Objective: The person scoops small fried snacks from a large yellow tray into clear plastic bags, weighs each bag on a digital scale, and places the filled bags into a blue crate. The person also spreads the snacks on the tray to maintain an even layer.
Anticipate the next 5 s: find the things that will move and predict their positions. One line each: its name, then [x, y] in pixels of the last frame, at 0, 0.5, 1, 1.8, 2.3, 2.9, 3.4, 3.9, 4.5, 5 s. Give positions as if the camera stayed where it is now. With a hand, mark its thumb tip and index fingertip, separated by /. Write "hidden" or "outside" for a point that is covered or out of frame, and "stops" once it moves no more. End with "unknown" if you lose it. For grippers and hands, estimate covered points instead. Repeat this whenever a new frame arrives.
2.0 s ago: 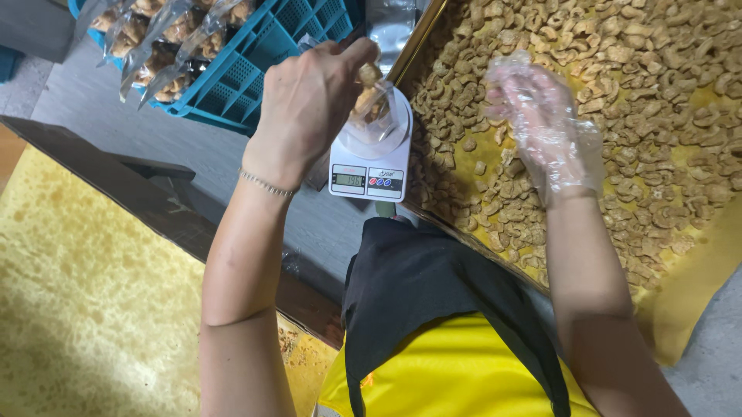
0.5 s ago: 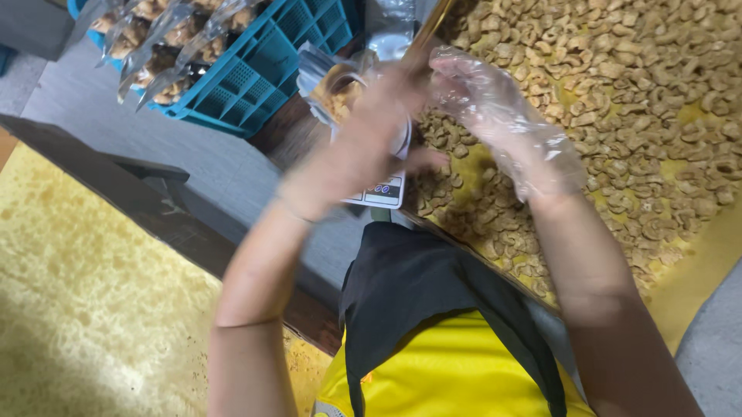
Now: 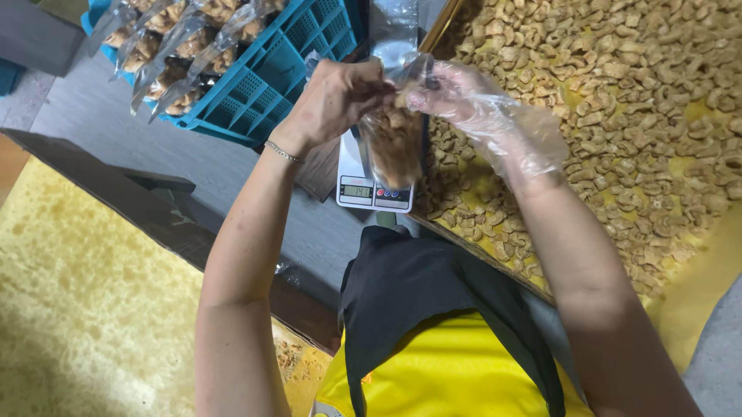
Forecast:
clear pouch filled with fried snacks: [392, 131] [449, 196] [465, 151] [509, 43] [514, 196] [490, 215] [477, 211] [448, 209] [380, 144] outside
left hand: [391, 99]/[386, 96] [455, 142]/[451, 133] [458, 107]/[452, 107] [498, 13]/[493, 8] [489, 141]/[500, 134] [473, 169]/[483, 156] [484, 149]/[496, 122] [413, 157]/[401, 151] [343, 101]/[356, 103] outside
right hand: [411, 104]/[403, 80] [466, 140]/[465, 129] [539, 118]/[504, 119] [505, 125]/[483, 111] [577, 152]/[528, 146] [530, 170]/[513, 155] [517, 155]/[505, 142] [485, 144]/[472, 162] [490, 63]/[465, 67] outside

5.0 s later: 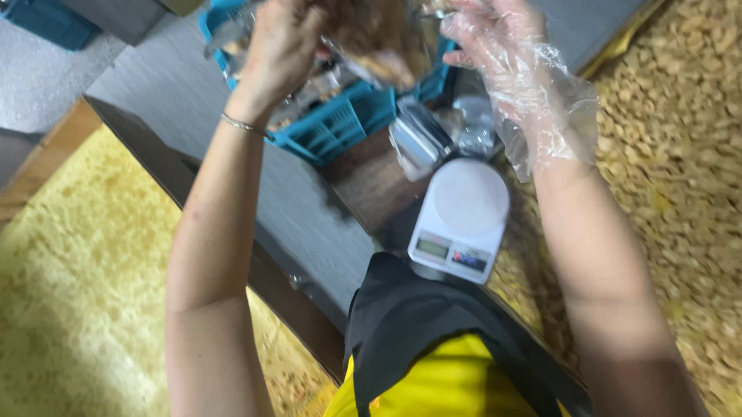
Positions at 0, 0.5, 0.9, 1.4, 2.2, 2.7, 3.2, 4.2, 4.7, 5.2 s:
clear pouch filled with fried snacks: [377, 41] outside outside outside hidden hidden hidden hidden hidden hidden
thin translucent white plastic bag: [455, 125] [455, 125] [455, 125] [455, 125] [455, 125] [455, 125] [456, 127] [390, 198] [314, 415] outside
left hand: [320, 11]/[329, 7] outside outside outside [430, 92]/[424, 98] [417, 148]/[412, 147] [448, 118]/[447, 121] [362, 192]/[352, 207] outside outside
right hand: [460, 25]/outside outside [323, 9]/[325, 9] outside [467, 77]/[471, 74] [506, 134]/[501, 126] [551, 148]/[543, 133] [388, 170]/[389, 151] [298, 356]/[292, 360] [238, 381]/[225, 353]

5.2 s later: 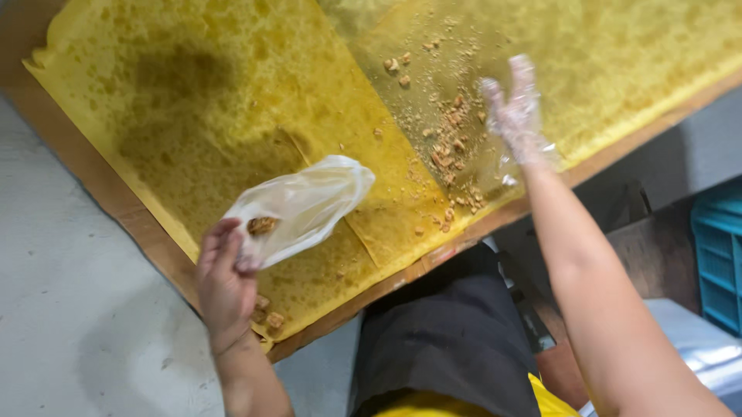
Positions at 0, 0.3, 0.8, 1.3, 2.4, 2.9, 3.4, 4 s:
thin translucent white plastic bag: [301, 210] [286, 181] [313, 109] [307, 122] [341, 133] [358, 109] [359, 120] [362, 130]
pile of snack crumbs: [449, 141] [449, 141] [434, 131] [425, 131] [443, 159] [439, 183] [431, 193] [419, 207]
left hand: [234, 235]/[234, 223] [225, 208]/[223, 197] [258, 136]/[254, 126] [255, 157]/[249, 146] [293, 160]/[289, 148] [312, 136]/[309, 123] [313, 142]/[310, 130] [323, 154]/[317, 141]
right hand: [486, 81]/[517, 53] [460, 28]/outside [404, 104]/[388, 90] [356, 65]/[346, 50] [449, 165]/[439, 165] [443, 165]/[433, 158] [480, 207]/[442, 185] [431, 241]/[390, 229]

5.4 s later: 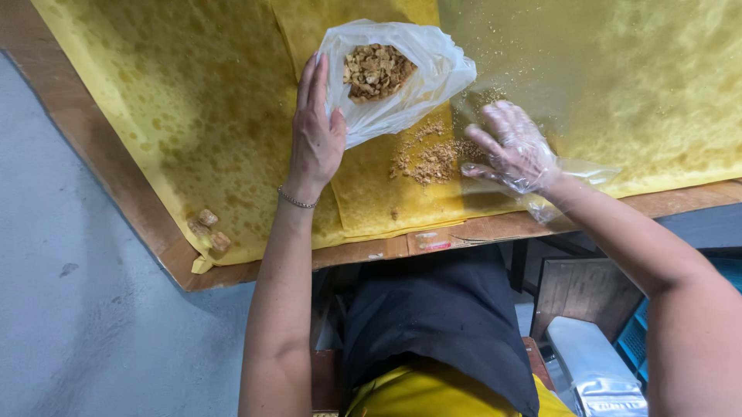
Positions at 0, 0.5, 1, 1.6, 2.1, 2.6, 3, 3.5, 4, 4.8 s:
thin translucent white plastic bag: [391, 79] [392, 84] [393, 82] [398, 77] [401, 69] [399, 81] [407, 70] [159, 201] [93, 203] [160, 175]
pile of snack crumbs: [431, 161] [390, 206] [409, 156] [383, 92] [375, 64] [381, 78] [360, 86] [143, 222] [74, 218] [153, 187]
left hand: [336, 111]/[319, 55] [341, 123]/[319, 67] [342, 122]/[316, 70] [349, 130]/[319, 76] [353, 110]/[322, 56] [362, 125]/[334, 72] [353, 119]/[329, 66] [171, 236]/[94, 199] [103, 239]/[24, 203] [157, 212]/[92, 171]
right hand: [460, 170]/[458, 131] [384, 229]/[361, 210] [406, 165]/[385, 164] [376, 119]/[370, 113] [417, 169]/[392, 156] [438, 162]/[423, 154] [384, 80]/[365, 68] [234, 259]/[219, 253] [185, 209]/[175, 192] [328, 210]/[328, 202]

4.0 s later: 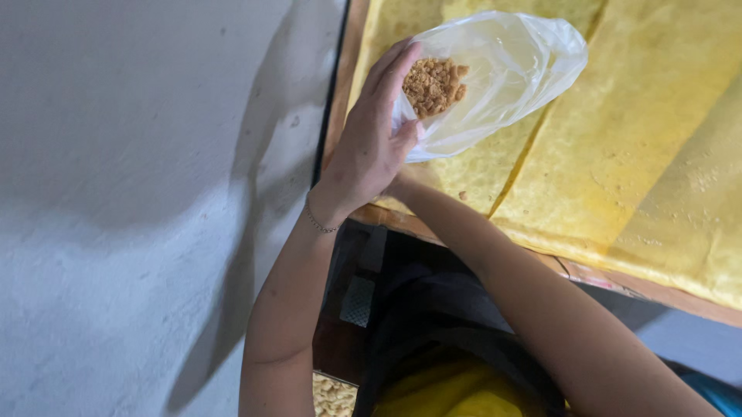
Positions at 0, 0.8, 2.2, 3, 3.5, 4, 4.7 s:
thin translucent white plastic bag: [487, 83] [513, 91] [697, 325] outside outside outside hidden
pile of snack crumbs: [434, 86] [481, 98] [691, 329] outside hidden hidden hidden
left hand: [418, 122]/[417, 41] [441, 122]/[463, 49] [638, 315]/[689, 309] outside outside outside outside
right hand: [388, 129]/[374, 107] [461, 198]/[463, 192] [683, 322]/[693, 322] outside outside outside outside

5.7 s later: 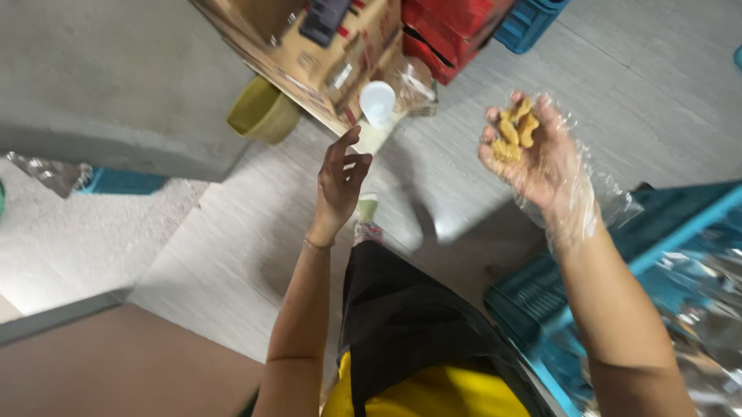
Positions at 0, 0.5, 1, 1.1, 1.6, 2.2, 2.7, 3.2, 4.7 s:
left hand: [370, 160]/[357, 129] [312, 29]/[311, 9] [359, 25]/[363, 6] [357, 26]/[362, 7] [341, 15]/outside [487, 129]/[502, 89] [361, 35]/outside [372, 36]/outside outside
right hand: [543, 102]/[517, 108] outside unknown

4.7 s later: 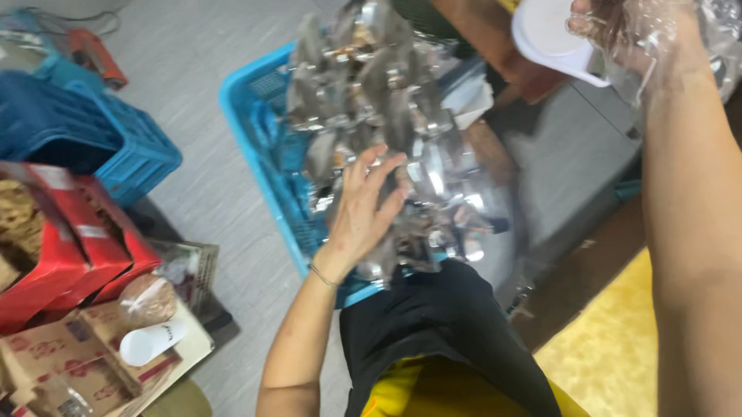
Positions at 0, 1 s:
left hand: [406, 195]/[402, 159] [395, 102]/[376, 81]

